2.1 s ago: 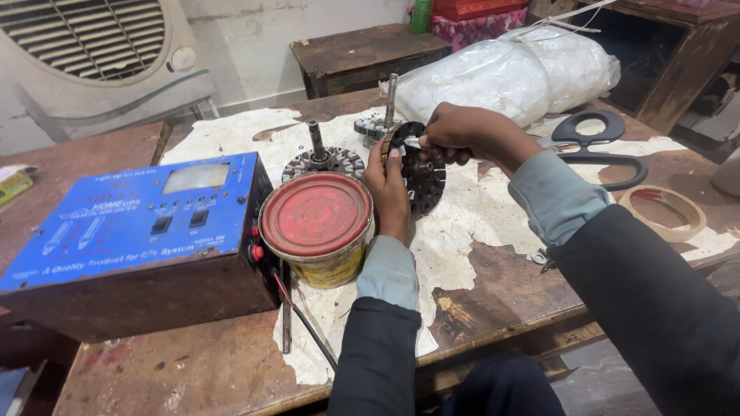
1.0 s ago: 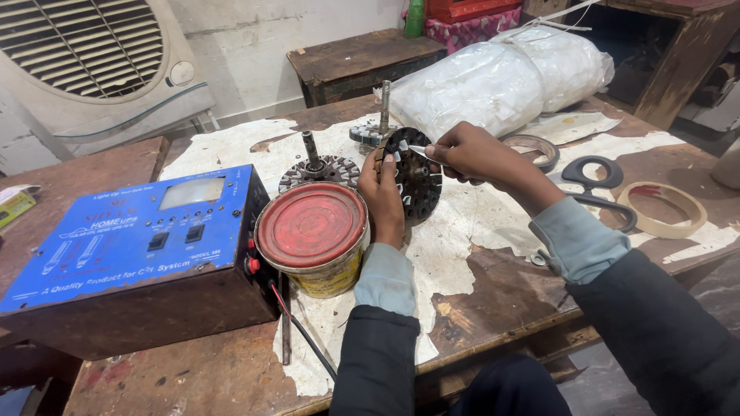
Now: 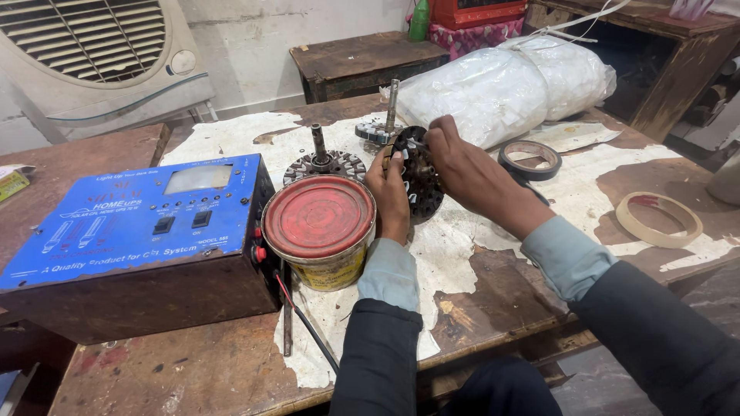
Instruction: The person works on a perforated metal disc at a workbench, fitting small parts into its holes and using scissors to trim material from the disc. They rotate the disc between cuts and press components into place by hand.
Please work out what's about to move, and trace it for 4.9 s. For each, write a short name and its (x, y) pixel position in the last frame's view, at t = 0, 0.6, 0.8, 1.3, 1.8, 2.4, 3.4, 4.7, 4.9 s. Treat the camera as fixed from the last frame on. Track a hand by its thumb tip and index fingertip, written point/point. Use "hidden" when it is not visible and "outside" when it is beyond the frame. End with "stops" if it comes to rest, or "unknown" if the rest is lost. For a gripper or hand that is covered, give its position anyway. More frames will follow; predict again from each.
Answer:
large black-handled scissors: (526, 194) (535, 195) (537, 188) (537, 179) (544, 153) (534, 155) (526, 159) (541, 157) (554, 181)
left hand: (398, 152)/(405, 146) (414, 145)/(403, 143) (413, 142)/(401, 147) (396, 139)/(392, 139) (396, 138)/(393, 139) (399, 139)/(397, 142) (395, 141)/(393, 146) (394, 144)/(390, 151) (392, 143)/(388, 144)
right hand: (441, 161)/(437, 142) (443, 157)/(441, 136) (438, 157)/(434, 144) (424, 161)/(422, 149) (432, 155)/(418, 142) (421, 154)/(416, 142) (410, 151)/(421, 146) (417, 150)/(423, 143) (436, 132)/(439, 133)

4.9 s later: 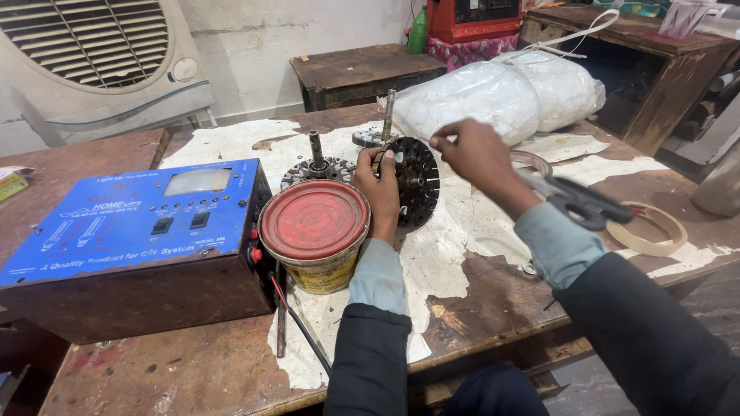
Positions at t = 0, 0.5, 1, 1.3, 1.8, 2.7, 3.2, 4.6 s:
black slotted metal disc with shaft: (412, 183) (406, 184) (406, 185) (407, 185) (405, 185) (406, 185) (439, 188) (440, 192)
large black-handled scissors: (546, 191) (509, 224) stops
left hand: (388, 151)/(385, 153) (385, 151)/(381, 155) (394, 154)/(387, 161) (393, 157)/(384, 167) (381, 154)/(379, 162) (371, 151)/(388, 160) (435, 171)/(438, 164) (435, 168)/(433, 168)
right hand: (431, 141)/(435, 142) (417, 156)/(423, 139) (400, 160)/(403, 135) (398, 160)/(402, 138) (399, 159)/(401, 137) (406, 156)/(403, 136) (454, 140)/(433, 138) (450, 144)/(430, 142)

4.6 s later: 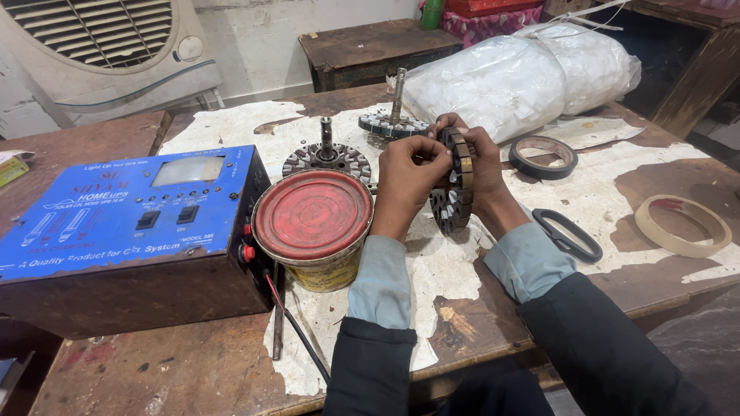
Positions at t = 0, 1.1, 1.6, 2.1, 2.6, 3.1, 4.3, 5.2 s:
black slotted metal disc with shaft: (452, 180) (437, 182) (431, 180) (424, 178) (422, 179) (422, 179) (456, 166) (468, 173)
left hand: (447, 155)/(446, 155) (421, 159)/(426, 163) (417, 150)/(421, 156) (408, 150)/(413, 146) (404, 146)/(408, 153) (407, 148)/(410, 152) (470, 174)/(463, 145) (493, 207)/(490, 193)
right hand: (465, 129)/(443, 127) (446, 133)/(428, 127) (444, 147)/(422, 120) (438, 149)/(421, 124) (432, 148)/(418, 126) (433, 151)/(419, 126) (481, 114)/(463, 116) (511, 125)/(500, 134)

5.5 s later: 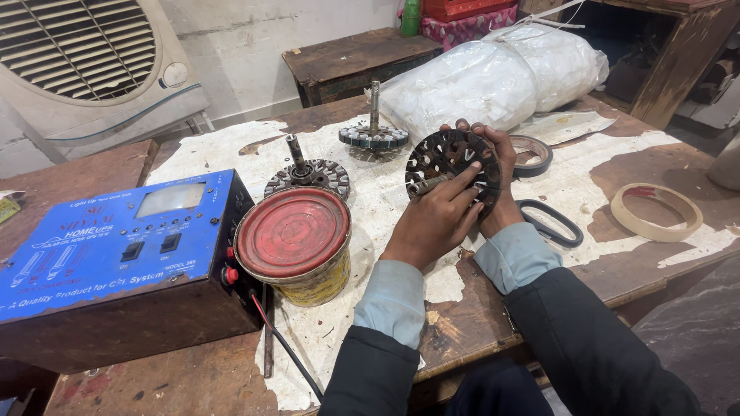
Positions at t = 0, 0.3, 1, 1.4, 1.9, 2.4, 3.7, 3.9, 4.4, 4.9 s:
black slotted metal disc with shaft: (452, 174) (452, 175) (408, 176) (398, 180) (411, 187) (410, 188) (408, 190) (409, 190) (415, 187) (420, 180)
small white insulation piece: hidden hidden hidden hidden (405, 158) (403, 158) (399, 161) (403, 157) (413, 146) (395, 144)
left hand: (481, 208)/(476, 194) (481, 209)/(474, 200) (413, 155)/(395, 141) (379, 160)/(375, 141) (377, 167)/(390, 158) (387, 167)/(388, 151) (383, 169)/(388, 155) (385, 167)/(390, 157) (356, 145)/(367, 138) (394, 143)/(395, 142)
right hand: (487, 127)/(480, 134) (487, 127)/(479, 135) (424, 147)/(422, 127) (403, 154)/(410, 134) (406, 158)/(409, 153) (415, 153)/(407, 154) (397, 162)/(408, 153) (399, 156)/(410, 156) (419, 142)/(420, 143) (429, 127)/(435, 142)

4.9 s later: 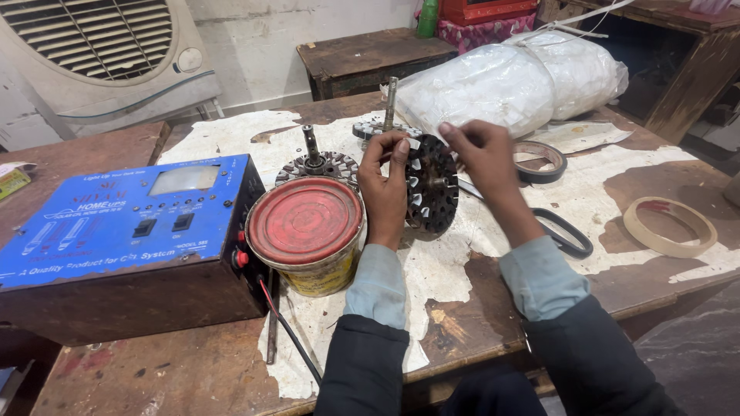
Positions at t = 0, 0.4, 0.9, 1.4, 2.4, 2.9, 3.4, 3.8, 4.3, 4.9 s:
large black-handled scissors: (518, 215) (516, 211) (509, 202) (498, 195) (479, 104) (430, 157) (431, 155) (435, 153) stops
small white insulation piece: (407, 142) (401, 140) (402, 137) (398, 137) (391, 136) hidden hidden hidden hidden hidden
left hand: (406, 142)/(407, 140) (394, 140)/(395, 139) (402, 141)/(389, 123) (401, 139)/(400, 130) (389, 138)/(386, 128) (391, 143)/(376, 135) (392, 140)/(373, 130) (391, 142)/(374, 132) (390, 139)/(366, 133) (390, 140)/(366, 136)
right hand: (442, 128)/(446, 144) (515, 231)/(517, 206) (512, 215)/(529, 186) (507, 221)/(525, 199) (470, 140)/(459, 118) (428, 226)/(447, 152) (430, 224)/(452, 150) (438, 214)/(455, 147) (456, 205)/(455, 147) (459, 204)/(456, 147)

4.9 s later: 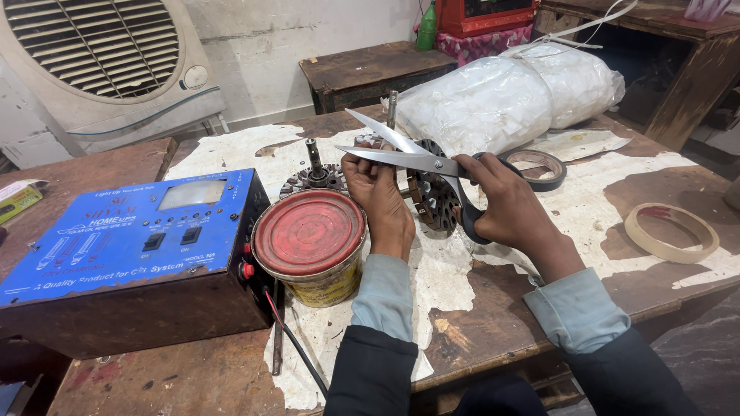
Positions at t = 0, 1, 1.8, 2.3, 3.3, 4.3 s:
large black-handled scissors: (438, 166) (432, 174) (432, 184) stops
left hand: (392, 151)/(368, 147) (384, 147)/(378, 146) (382, 146)/(380, 147) (384, 146)/(382, 142) stops
right hand: (461, 213)/(457, 156) (449, 233)/(446, 178) (458, 243)/(429, 207) (469, 238)/(428, 206) (475, 240)/(430, 206) (467, 230)/(432, 205)

